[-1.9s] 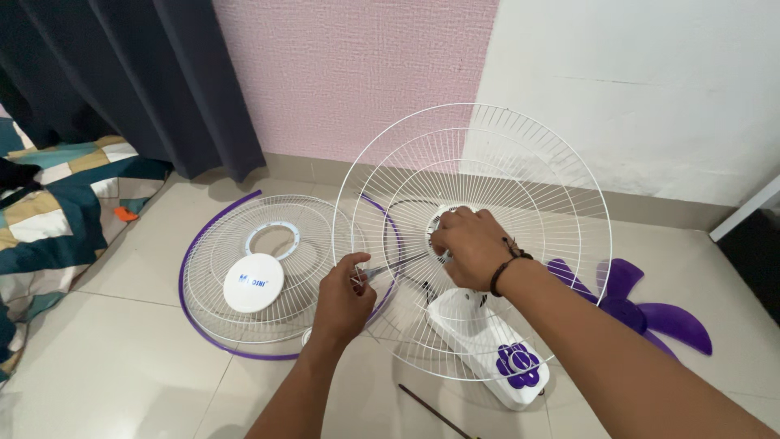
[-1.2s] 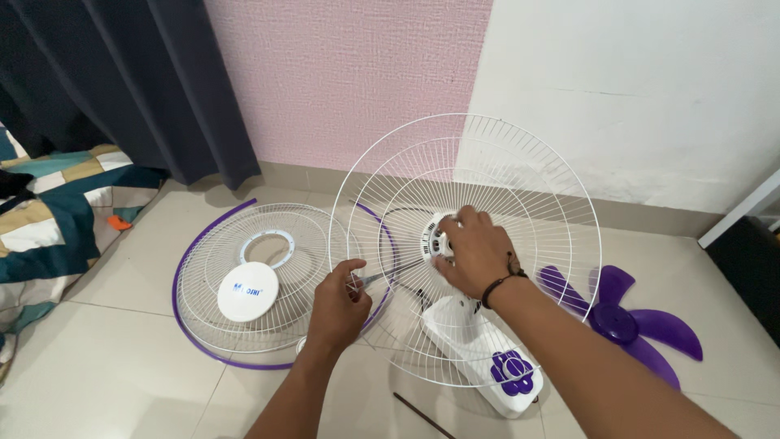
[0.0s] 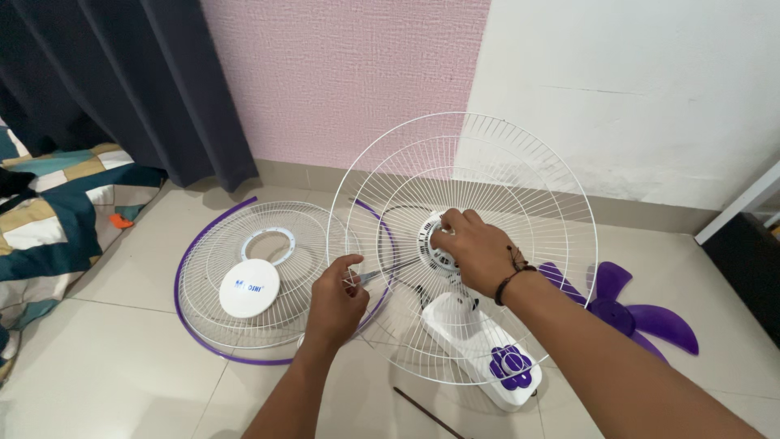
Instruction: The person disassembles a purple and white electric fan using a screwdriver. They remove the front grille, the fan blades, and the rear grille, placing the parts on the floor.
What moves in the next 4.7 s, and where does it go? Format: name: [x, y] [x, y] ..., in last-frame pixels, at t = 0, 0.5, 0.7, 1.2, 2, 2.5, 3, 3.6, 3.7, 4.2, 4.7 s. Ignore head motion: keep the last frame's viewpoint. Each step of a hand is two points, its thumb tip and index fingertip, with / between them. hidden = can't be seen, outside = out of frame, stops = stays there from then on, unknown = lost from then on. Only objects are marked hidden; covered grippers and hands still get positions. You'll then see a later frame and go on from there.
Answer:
white wire rear fan grille: [457, 245] [457, 244] [456, 244] [452, 240] [448, 241] [449, 243] [451, 241] [466, 211] [464, 206] [380, 209] [265, 256]
white plastic lock nut: [446, 237] [480, 226] [551, 209] [651, 245] [573, 391] [576, 398] stops
left hand: [359, 289]/[360, 257] [361, 290]/[361, 258] [360, 290]/[361, 258] [357, 290]/[359, 259] [355, 291]/[356, 260] [354, 294]/[355, 263] [354, 294]/[355, 261] [344, 257]/[306, 207] [336, 237]/[284, 196] [231, 241]/[234, 222] [99, 295]/[108, 289]
right hand: [462, 252]/[438, 248] [473, 239]/[470, 210] [536, 218]/[537, 186] [627, 246]/[646, 230] [567, 389]/[594, 381] [586, 315]/[598, 317] [582, 251]/[569, 251] [634, 225]/[603, 227] [636, 218]/[603, 222] [539, 204]/[520, 207] [397, 263]/[405, 230]

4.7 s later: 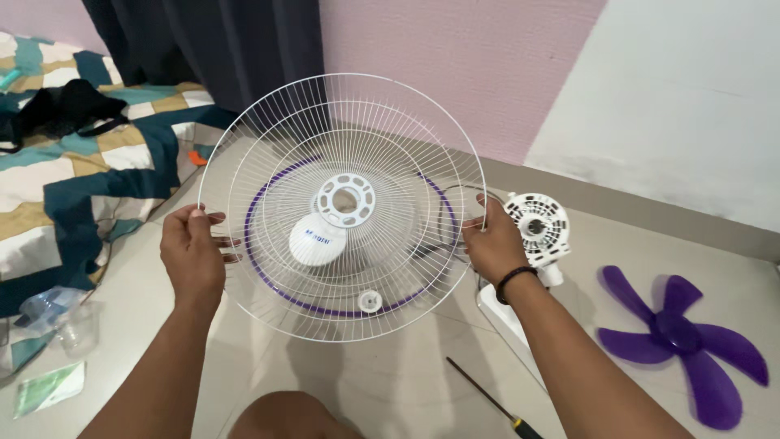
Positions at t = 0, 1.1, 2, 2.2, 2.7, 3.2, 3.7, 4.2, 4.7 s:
white wire rear fan grille: [344, 202] [335, 224] [344, 227] stops
black and yellow screwdriver: [507, 413] [507, 413] [507, 413] [507, 413] [507, 413] [509, 414] [528, 342] [595, 220] [643, 200]
white fan base with motor: [530, 280] [530, 280] [530, 280] [530, 280] [530, 280] [530, 280] [530, 280] [530, 280] [527, 300]
left hand: [200, 212]/[205, 209] [231, 235]/[229, 226] [256, 225]/[230, 211] [322, 197]/[311, 173] [475, 305]/[477, 297] [442, 377]/[454, 366] [458, 318]/[449, 316] [499, 239]/[486, 235] [510, 247]/[511, 221]
right hand: [469, 230]/[480, 200] [406, 264]/[424, 229] [429, 280]/[446, 239] [446, 298]/[450, 265] [503, 393]/[506, 371] outside/[528, 422] [538, 362]/[545, 355] [637, 211]/[647, 208] [664, 187]/[687, 173]

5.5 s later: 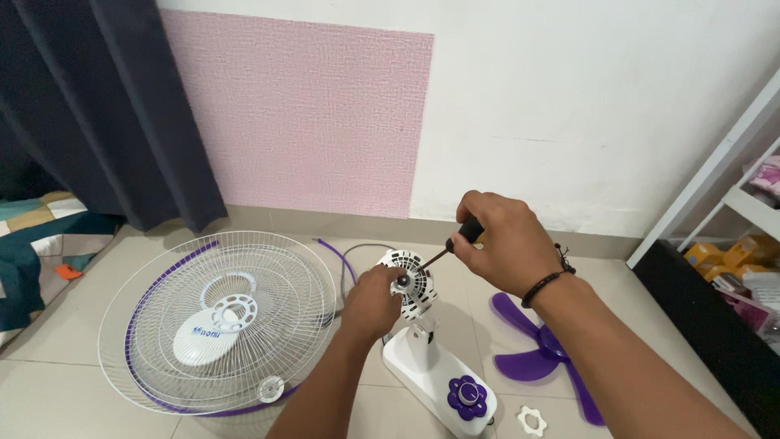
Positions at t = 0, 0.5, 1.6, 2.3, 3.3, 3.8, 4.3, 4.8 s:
black and yellow screwdriver: [450, 246] [449, 250] [447, 255] [433, 262] [443, 267] [447, 268] [450, 263] [452, 261]
white fan base with motor: [422, 341] [422, 343] [424, 341] [425, 331] [427, 329] stops
left hand: [397, 298]/[402, 274] [395, 300]/[404, 275] [403, 301]/[406, 274] [402, 298]/[412, 275] [415, 279]/[381, 261] [416, 284]/[380, 264] [420, 285]/[384, 264] [423, 281]/[383, 261]
right hand: [457, 238]/[468, 226] [457, 243]/[467, 229] [457, 255]/[462, 235] [437, 256]/[454, 246] [442, 257]/[474, 255] [446, 267]/[473, 260] [452, 279]/[463, 250] [454, 273]/[468, 249]

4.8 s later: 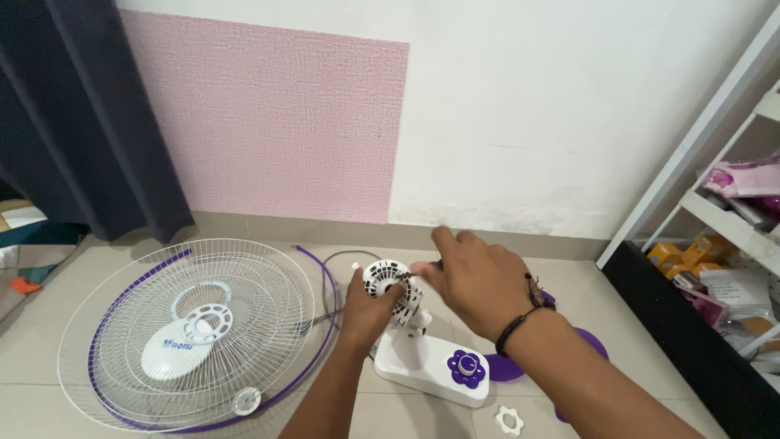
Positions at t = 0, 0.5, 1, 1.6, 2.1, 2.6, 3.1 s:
left hand: [401, 287]/[361, 269] [401, 290]/[358, 272] [400, 290]/[366, 273] [401, 287]/[363, 272] [401, 290]/[384, 282] [399, 290]/[363, 275] [401, 289]/[361, 275]
right hand: [431, 279]/[443, 254] [433, 272]/[435, 239] [424, 278]/[433, 231] [435, 261]/[442, 242] [438, 266]/[428, 232] [421, 275]/[438, 247] [428, 275]/[427, 248]

